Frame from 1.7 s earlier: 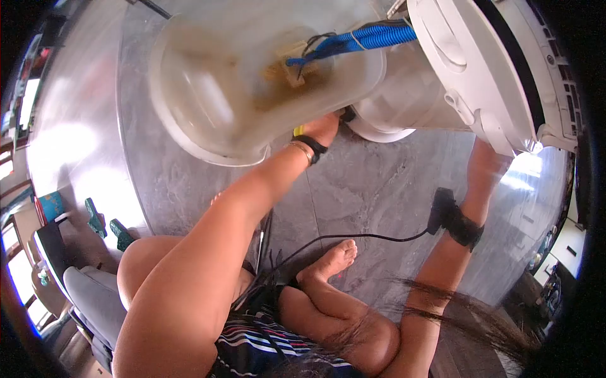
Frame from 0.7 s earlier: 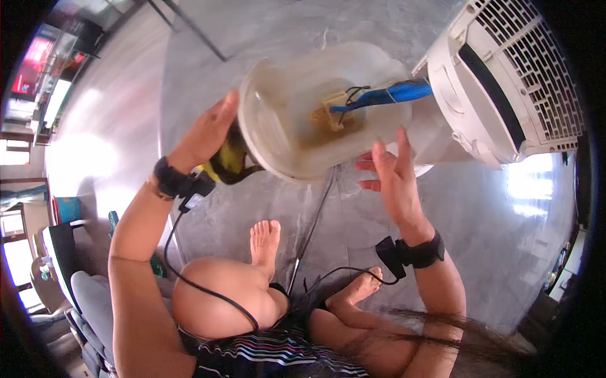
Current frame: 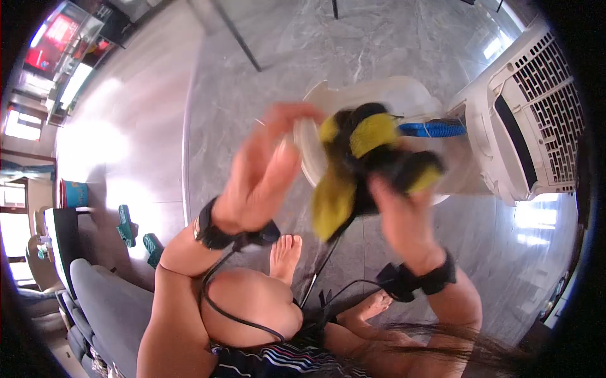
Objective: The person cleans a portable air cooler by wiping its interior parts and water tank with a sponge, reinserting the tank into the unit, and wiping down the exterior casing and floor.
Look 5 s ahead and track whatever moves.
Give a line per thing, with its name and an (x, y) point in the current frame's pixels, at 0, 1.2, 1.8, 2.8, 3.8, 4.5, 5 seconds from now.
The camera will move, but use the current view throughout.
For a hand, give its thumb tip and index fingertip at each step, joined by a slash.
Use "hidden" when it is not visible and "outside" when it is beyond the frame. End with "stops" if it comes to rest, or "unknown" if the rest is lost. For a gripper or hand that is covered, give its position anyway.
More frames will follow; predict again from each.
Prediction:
translucent white water tank: (365, 118) (361, 132) (356, 133) (352, 140) (368, 135) stops
black and yellow cleaning cloth: (365, 165) (325, 120) (337, 124) (347, 115) (323, 113) (336, 120) (336, 160)
left hand: (310, 144)/(316, 112) (304, 106)/(317, 117) (307, 102)/(314, 106) (303, 99)/(308, 117) (288, 99)/(321, 103) (284, 94)/(320, 100) (288, 94)/(322, 105)
right hand: (367, 171)/(372, 146) (324, 122)/(324, 124) (346, 133)/(350, 127) (352, 118)/(355, 111) (323, 104)/(332, 103) (334, 131)/(344, 133) (345, 168)/(349, 163)

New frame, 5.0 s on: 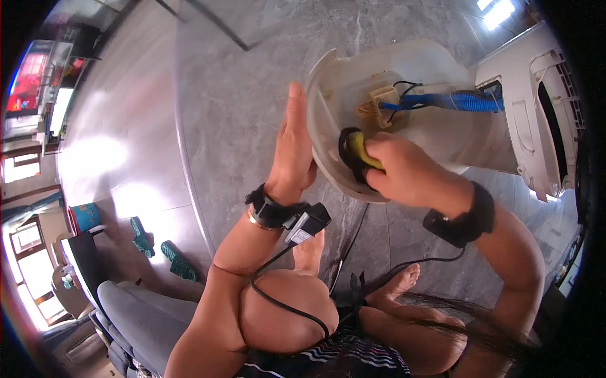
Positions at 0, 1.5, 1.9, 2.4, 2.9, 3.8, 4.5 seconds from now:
translucent white water tank: (388, 118) (363, 115) (360, 113) (363, 115) (359, 111) (380, 114) (381, 124)
black and yellow cleaning cloth: (358, 153) (303, 154) (296, 132) (307, 134) (301, 134) (229, 128) (339, 288)
left hand: (288, 83)/(332, 87) (292, 131)/(312, 141) (273, 108)/(305, 100) (298, 107)/(328, 109) (298, 114)/(327, 112) (167, 140)/(222, 109) (311, 311)/(351, 268)
right hand: (370, 163)/(374, 155) (351, 191)/(356, 176) (347, 185)/(354, 176) (353, 189)/(356, 178) (348, 185)/(355, 175) (360, 192)/(362, 180) (354, 248)/(340, 247)

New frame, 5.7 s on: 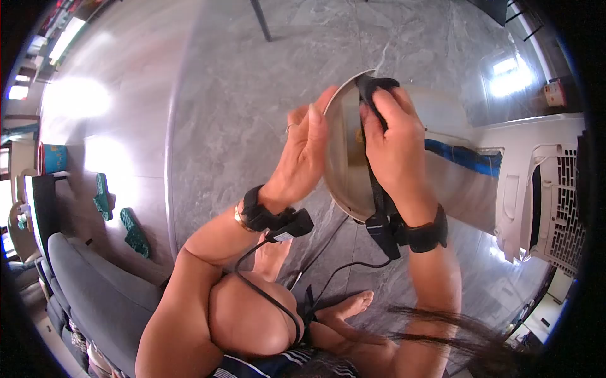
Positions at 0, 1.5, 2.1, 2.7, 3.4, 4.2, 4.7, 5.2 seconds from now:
black and yellow cleaning cloth: (375, 104) (348, 184) (339, 176) (348, 173) (381, 195) (372, 205) (350, 193) (338, 181)
left hand: (316, 109)/(333, 91) (315, 89)/(348, 83) (316, 97)/(343, 89) (315, 95)/(336, 89) (319, 100)/(341, 91) (322, 98)/(337, 91) stops
right hand: (371, 106)/(370, 96) (363, 196)/(361, 193) (350, 182)/(354, 179) (368, 207)/(362, 202) (405, 193)/(381, 179) (379, 197)/(377, 196) (359, 174)/(356, 173) (352, 170)/(348, 168)

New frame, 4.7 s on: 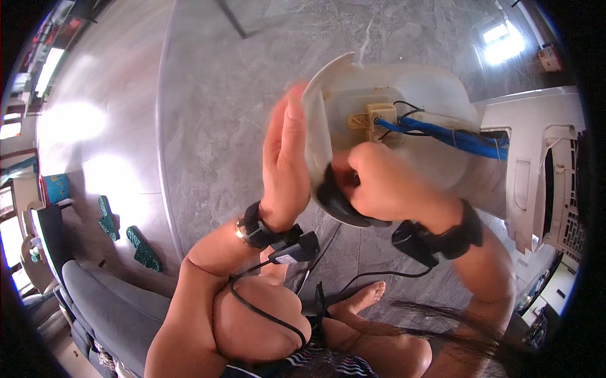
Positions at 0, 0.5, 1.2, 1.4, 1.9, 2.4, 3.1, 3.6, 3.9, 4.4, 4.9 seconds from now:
translucent white water tank: (381, 132) (379, 132) (378, 135) (384, 135) (379, 135) (380, 151) (428, 221) (462, 249) (476, 250) (483, 219) (479, 222)
black and yellow cleaning cloth: (338, 198) (323, 187) (343, 156) (301, 145) (347, 197) (403, 233) (418, 269) (420, 274) (424, 271) (433, 261) (477, 235)
left hand: (287, 100)/(308, 86) (287, 102)/(309, 86) (278, 109)/(306, 84) (306, 124)/(306, 91) (284, 100)/(307, 88) (340, 153)/(299, 101) (376, 233)/(381, 220) (437, 271)/(433, 250) (471, 253)/(465, 235) (486, 211)/(480, 203) (486, 225)/(476, 202)
right hand: (346, 176)/(343, 175) (338, 173)/(332, 171) (335, 129)/(334, 128) (307, 129)/(310, 122) (342, 223)/(339, 215) (428, 253)/(426, 244) (436, 266)/(429, 256) (440, 263)/(435, 252) (445, 256)/(443, 246) (456, 251)/(455, 243) (497, 220)/(500, 218)

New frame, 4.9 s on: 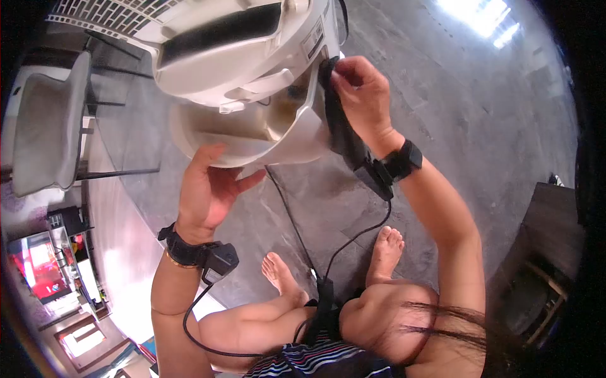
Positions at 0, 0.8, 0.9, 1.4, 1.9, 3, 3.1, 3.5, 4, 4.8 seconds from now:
translucent white water tank: (258, 130) (250, 134) stops
black and yellow cleaning cloth: (339, 113) (336, 100) (334, 96) (336, 99) (336, 87) (334, 84) (328, 92) (328, 94) (326, 89) (336, 94)
right hand: (334, 76)/(339, 69) (336, 69)/(340, 63) (334, 68)/(339, 62) (339, 78)/(340, 71) (342, 63)/(343, 57) (327, 61)/(333, 61) (320, 68)/(328, 66) (322, 55)/(326, 58) (325, 55)/(326, 57) (343, 65)/(343, 63)

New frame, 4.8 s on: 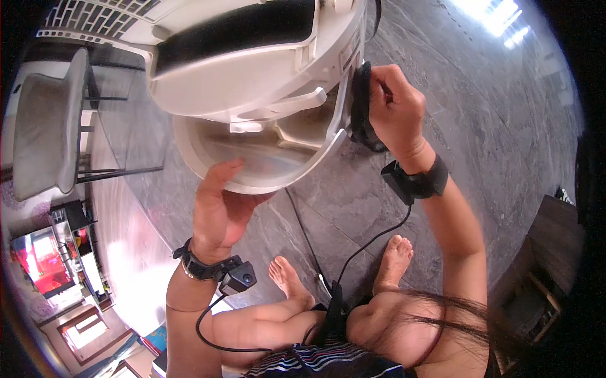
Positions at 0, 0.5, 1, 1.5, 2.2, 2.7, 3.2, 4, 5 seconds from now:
translucent white water tank: (261, 151) (267, 148) (267, 150) (269, 145) (273, 149) (286, 135) (303, 123) (265, 123) (265, 123)
black and yellow cleaning cloth: (363, 109) (361, 116) (366, 118) (361, 114) (361, 109) (370, 114) (367, 117) (339, 211) (331, 218)
left hand: (232, 162)/(244, 139) (234, 162)/(248, 141) (233, 164)/(245, 141) (236, 156)/(249, 135) (233, 160)/(248, 143) (234, 136)/(256, 116) (240, 130)/(262, 106) (261, 150)/(258, 133) (255, 137)/(230, 121)
right hand: (372, 75)/(373, 73) (367, 95)/(367, 94) (364, 106)/(363, 103) (363, 106)/(364, 103) (364, 96)/(367, 93) (365, 114)/(363, 111) (364, 103)/(366, 106) (349, 194)/(346, 197) (352, 204)/(351, 206)

